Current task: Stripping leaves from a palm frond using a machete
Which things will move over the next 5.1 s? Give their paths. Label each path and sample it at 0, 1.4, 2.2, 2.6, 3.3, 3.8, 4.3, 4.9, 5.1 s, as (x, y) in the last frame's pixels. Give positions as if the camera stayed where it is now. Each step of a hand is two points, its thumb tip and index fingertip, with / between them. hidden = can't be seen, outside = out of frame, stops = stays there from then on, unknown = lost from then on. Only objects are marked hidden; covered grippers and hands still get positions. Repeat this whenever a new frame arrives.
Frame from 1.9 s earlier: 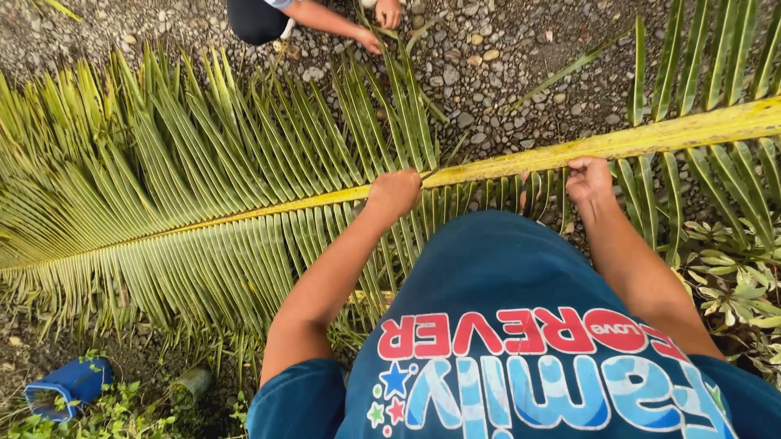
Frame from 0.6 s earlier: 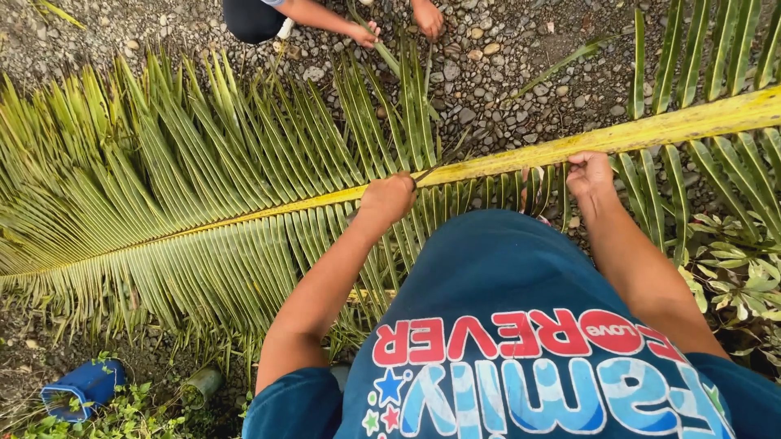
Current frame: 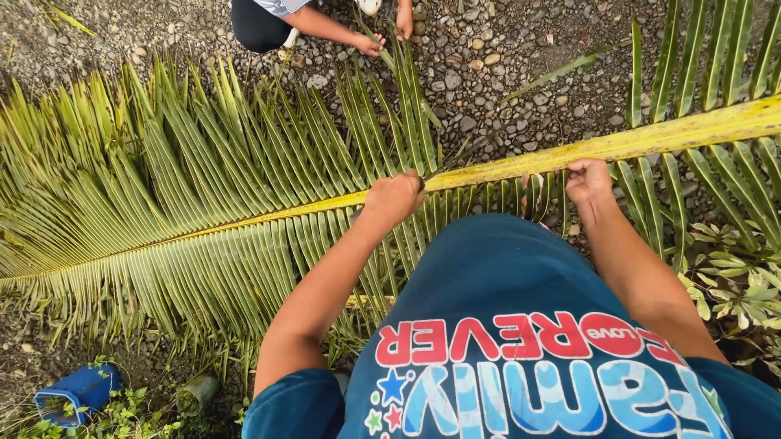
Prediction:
machete with dark handle: (439, 171) (434, 170) (437, 167) (440, 170) (439, 161) (446, 152) (442, 164) stops
left hand: (424, 196)/(411, 187) (414, 200)/(401, 195) (409, 197)/(405, 195) (417, 195)/(413, 197) (425, 181)/(417, 185) (436, 169)/(424, 163) (405, 185)/(414, 187) (413, 196)/(406, 193) (423, 191)/(412, 183)
right hand: (571, 166)/(577, 156) (570, 159)/(580, 150) (579, 157)/(587, 142) (597, 155)/(611, 142) (595, 154)/(615, 149) (595, 151)/(615, 144) (591, 154)/(612, 151) (591, 160)/(597, 145) (593, 162)/(597, 146)

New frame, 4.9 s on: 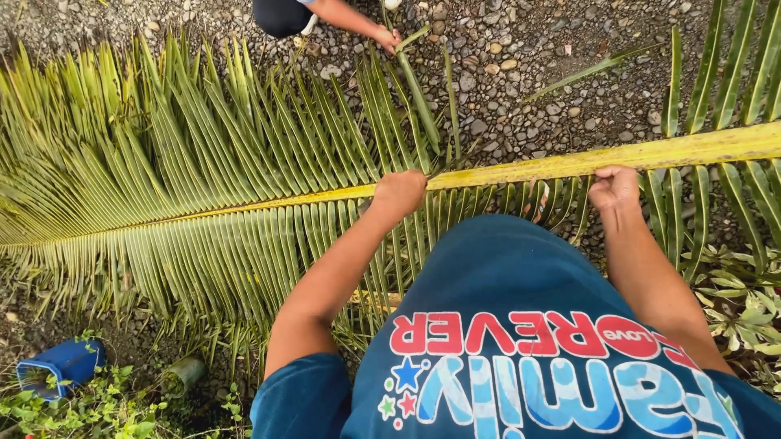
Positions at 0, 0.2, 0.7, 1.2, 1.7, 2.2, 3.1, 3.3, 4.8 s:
large green palm frond with yellow midrib: (366, 190) (366, 191) (362, 190) (358, 192) (354, 193) (354, 191) (388, 176) (416, 165) (415, 175)
machete with dark handle: (444, 168) (446, 166) (439, 168) (427, 171) (423, 178) (415, 176) (440, 166) (456, 159) (460, 161)
left hand: (418, 195)/(410, 191) (429, 190)/(418, 181) (419, 191)/(411, 186) (404, 198)/(395, 189) (390, 202)/(384, 200) (380, 202)/(374, 200) (416, 195)/(404, 193) (432, 187)/(422, 186) (441, 183)/(430, 178)
right hand: (599, 174)/(607, 161) (600, 177)/(607, 161) (599, 177)/(605, 161) (596, 172)/(606, 157) (595, 174)/(604, 158) (597, 176)/(604, 160) (673, 140)/(698, 139) (722, 127)/(745, 121) (702, 143)/(726, 153)

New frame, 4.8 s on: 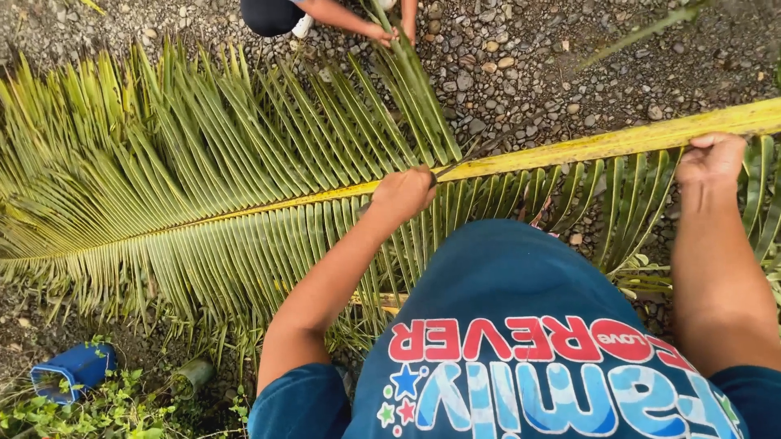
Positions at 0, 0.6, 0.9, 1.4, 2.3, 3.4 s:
machete with dark handle: (454, 166) (455, 161) (441, 173) (441, 170) (426, 175) (419, 177)
left hand: (436, 188)/(425, 183) (438, 180)/(430, 177) (415, 198)/(403, 201) (393, 190)/(399, 196) (404, 205)/(395, 207) (385, 204)/(383, 208)
right hand: (699, 140)/(724, 149) (690, 142)/(713, 142) (684, 145)/(709, 147) (681, 145)/(707, 139) (680, 143)/(707, 144) (668, 150)/(689, 148)

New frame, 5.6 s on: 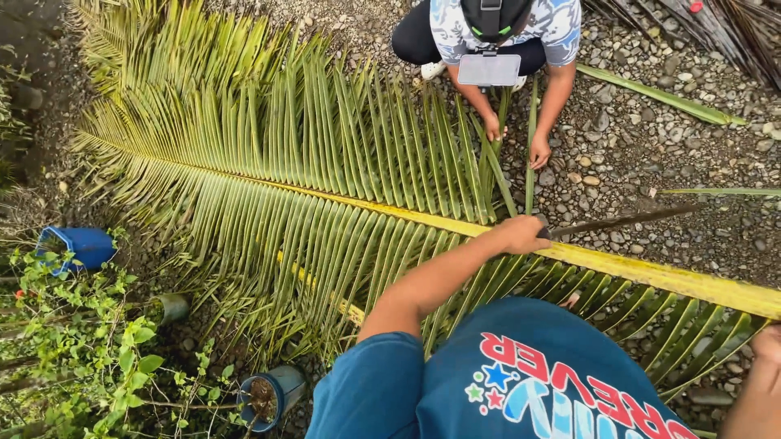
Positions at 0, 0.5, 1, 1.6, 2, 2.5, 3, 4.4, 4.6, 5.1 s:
large green palm frond with yellow midrib: (442, 223) (453, 232) (470, 239) (507, 237) (485, 240) (479, 242) (485, 246) stops
machete with dark handle: (598, 224) (629, 232) (619, 222) (646, 213) (591, 208) (524, 243) (537, 245) (536, 241) (544, 241) (547, 237)
left hand: (551, 245)/(535, 244) (573, 255)/(558, 255) (589, 239)/(565, 229) (616, 239)/(602, 245) (570, 227)/(554, 220) (492, 258)/(487, 246) (509, 252)/(502, 249) (503, 254)/(498, 248) (508, 254)/(504, 247) (523, 253)/(515, 241)

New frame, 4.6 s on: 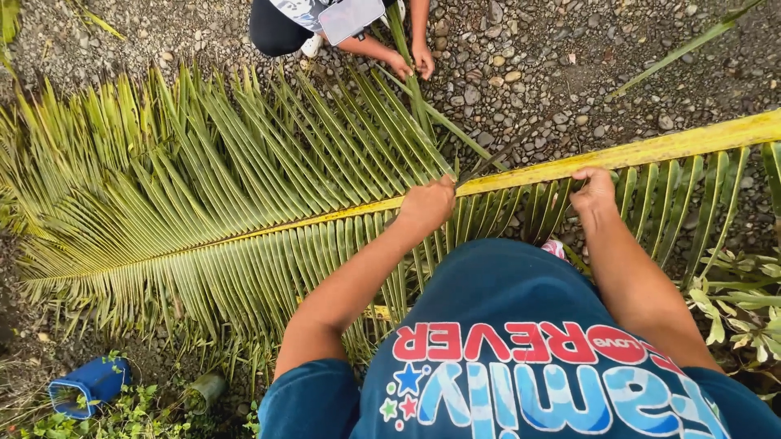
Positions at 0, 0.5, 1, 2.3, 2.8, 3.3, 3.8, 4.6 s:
machete with dark handle: (471, 173) (469, 171) (459, 177) (455, 183) (450, 183) (444, 186) stops
left hand: (445, 203)/(439, 198) (455, 197)/(443, 189) (437, 207)/(428, 202) (434, 213)/(423, 198) (430, 211)/(421, 204) (424, 213)/(415, 203) (415, 212)/(404, 209) (422, 222)/(410, 212)

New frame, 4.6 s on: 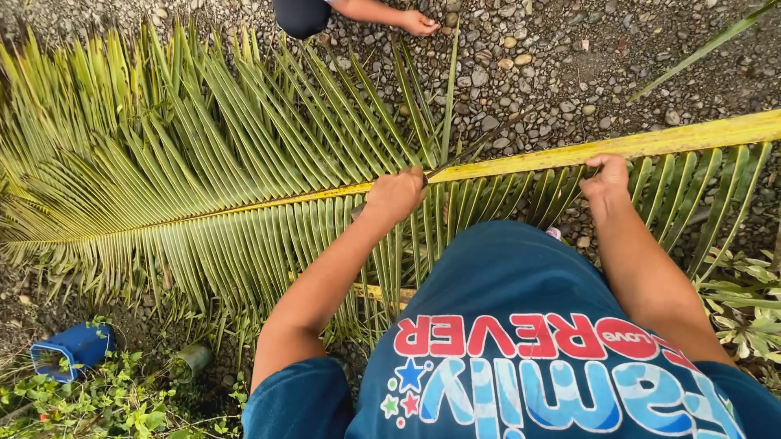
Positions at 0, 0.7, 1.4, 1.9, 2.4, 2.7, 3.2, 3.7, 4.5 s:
large green palm frond with yellow midrib: (439, 176) (466, 158) (487, 159) (492, 154) (492, 158) (490, 160) (485, 167) stops
machete with dark handle: (449, 163) (441, 162) (469, 159) (472, 152) (482, 148) (475, 155) (466, 161) (456, 166) (468, 156)
left hand: (425, 195)/(413, 185) (410, 181)/(408, 179) (424, 186)/(439, 168) (420, 178)/(443, 158) (433, 176)/(449, 170) (423, 184)/(441, 173) (414, 186)/(431, 175) (407, 192)/(421, 180) (410, 194)/(423, 185)
right hand: (591, 167)/(598, 160) (644, 131)/(653, 124) (688, 136)/(707, 140) (668, 136)/(682, 121) (671, 136)/(679, 123) (664, 142)/(668, 127) (657, 150)/(667, 138) (649, 153)/(667, 134) (649, 150)/(665, 140)

